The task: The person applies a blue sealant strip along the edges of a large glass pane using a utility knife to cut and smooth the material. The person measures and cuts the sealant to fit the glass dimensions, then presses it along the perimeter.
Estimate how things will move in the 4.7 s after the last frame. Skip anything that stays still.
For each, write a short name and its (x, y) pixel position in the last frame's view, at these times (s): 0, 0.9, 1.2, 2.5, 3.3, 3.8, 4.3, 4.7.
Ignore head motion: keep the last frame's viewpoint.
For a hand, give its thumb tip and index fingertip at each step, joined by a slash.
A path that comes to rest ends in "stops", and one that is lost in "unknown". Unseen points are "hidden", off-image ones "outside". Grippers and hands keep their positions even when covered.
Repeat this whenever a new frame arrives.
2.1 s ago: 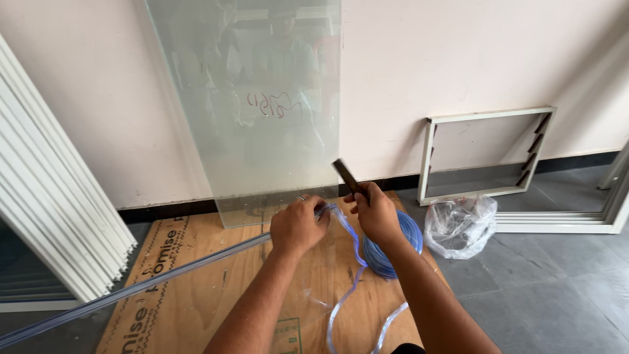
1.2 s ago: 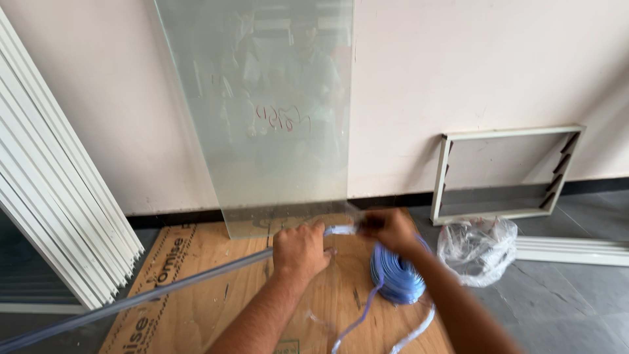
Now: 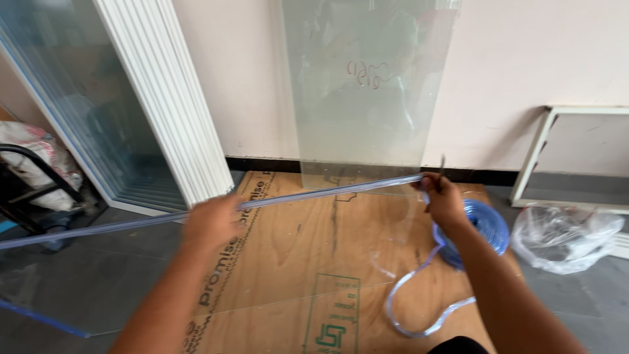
large clear glass pane: (216, 258) (222, 264) (216, 265) (379, 40) (344, 102) (340, 98) (352, 88) (350, 80)
blue sealant strip: (408, 180) (401, 180) (403, 162) outside outside outside outside outside
utility knife blade: (440, 172) (430, 181) (433, 163) hidden outside outside outside outside
left hand: (248, 226)/(241, 204) (163, 247)/(152, 236) (151, 243)/(139, 229) (268, 146)/(258, 145) (223, 42)/outside outside outside outside
right hand: (423, 180)/(418, 179) (413, 187)/(409, 190) (415, 171)/(410, 173) outside outside outside outside outside

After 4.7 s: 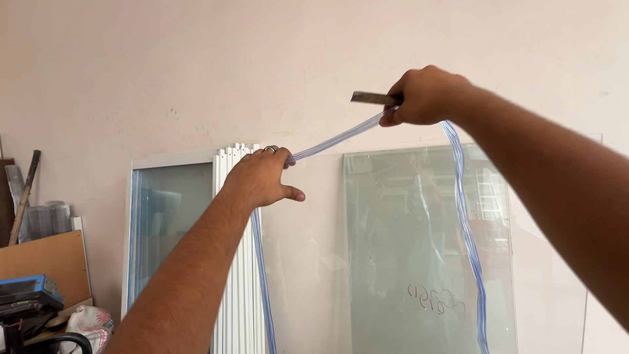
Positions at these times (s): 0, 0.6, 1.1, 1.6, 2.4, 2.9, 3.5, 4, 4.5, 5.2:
large clear glass pane: (428, 310) (425, 315) (418, 317) (411, 312) (379, 309) (392, 312) (390, 309) (382, 310) (376, 299) (373, 288)
blue sealant strip: (337, 140) (375, 133) (379, 133) (391, 131) (421, 137) (450, 139) (471, 133) (475, 129) (487, 133) (491, 122)
utility knife blade: (375, 98) (436, 84) (438, 85) (446, 86) (519, 89) (552, 87) (559, 88) (539, 80) (545, 96) (549, 78)
left hand: (304, 203)/(287, 163) (341, 198)/(315, 163) (347, 196)/(319, 158) (359, 199)/(345, 144) (365, 196)/(344, 155) (389, 196)/(363, 171) (438, 186)/(416, 138) (431, 191)/(420, 146) (466, 188)/(440, 149) (467, 177)/(448, 133)
right hand: (381, 127)/(395, 115) (430, 111)/(447, 105) (431, 112)/(448, 105) (439, 116)/(452, 111) (520, 123)/(515, 118) (551, 116)/(552, 109) (549, 113)/(552, 111) (540, 102)/(549, 102) (543, 118)/(540, 116) (544, 106)/(545, 102)

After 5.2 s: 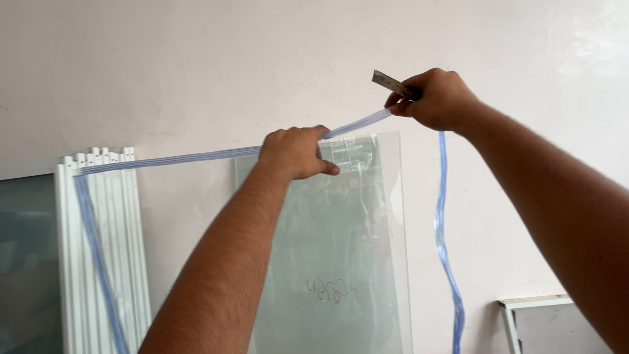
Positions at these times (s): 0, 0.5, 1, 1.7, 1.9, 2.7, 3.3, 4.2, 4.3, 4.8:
large clear glass pane: (260, 305) (253, 311) (252, 304) (248, 299) (242, 298) (240, 299) (241, 299) (271, 325) stops
blue sealant strip: (356, 125) (350, 128) (354, 131) (362, 136) (378, 130) (382, 135) (315, 148) (283, 152) (284, 152) (261, 157)
utility knife blade: (395, 86) (394, 78) (401, 99) (398, 110) (395, 107) (395, 117) (371, 138) (370, 135) (359, 138) (294, 147)
left hand: (340, 178)/(323, 136) (335, 192)/(314, 155) (346, 182)/(314, 153) (367, 176)/(333, 157) (394, 174)/(360, 143) (391, 167)/(366, 144) (392, 174)/(365, 158) (247, 186)/(218, 161) (250, 187)/(222, 167) (255, 187)/(227, 165)
right hand: (394, 110)/(395, 107) (391, 105)/(393, 104) (397, 118)/(394, 120) (399, 125)/(393, 128) (395, 122)/(388, 126) (404, 131)/(394, 134) (387, 154)/(377, 137) (396, 148)/(376, 138) (386, 150)/(365, 141) (327, 158)/(305, 152)

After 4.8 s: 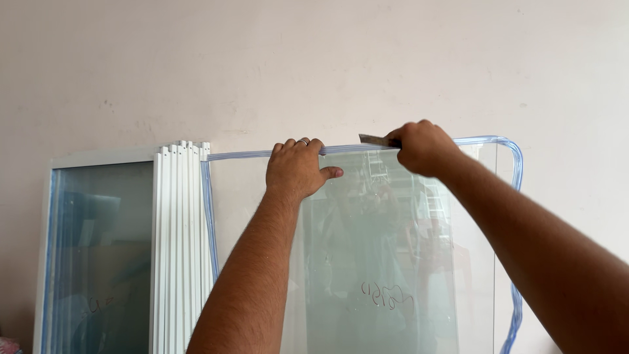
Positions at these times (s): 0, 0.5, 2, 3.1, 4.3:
large clear glass pane: (356, 305) (359, 299) (369, 298) (310, 270) (303, 234)
blue sealant strip: (349, 148) (330, 146) (319, 150) (374, 138) (442, 132)
utility knife blade: (379, 141) (358, 141) (358, 142) (491, 121) (478, 109)
left hand: (345, 176)/(317, 155) (327, 183)/(298, 138) (273, 187)/(246, 152) (446, 133)/(438, 136) (441, 133)/(434, 133)
right hand: (414, 152)/(389, 146) (388, 151)/(362, 143) (386, 153)/(366, 144) (475, 136)/(462, 137) (486, 129)/(490, 125)

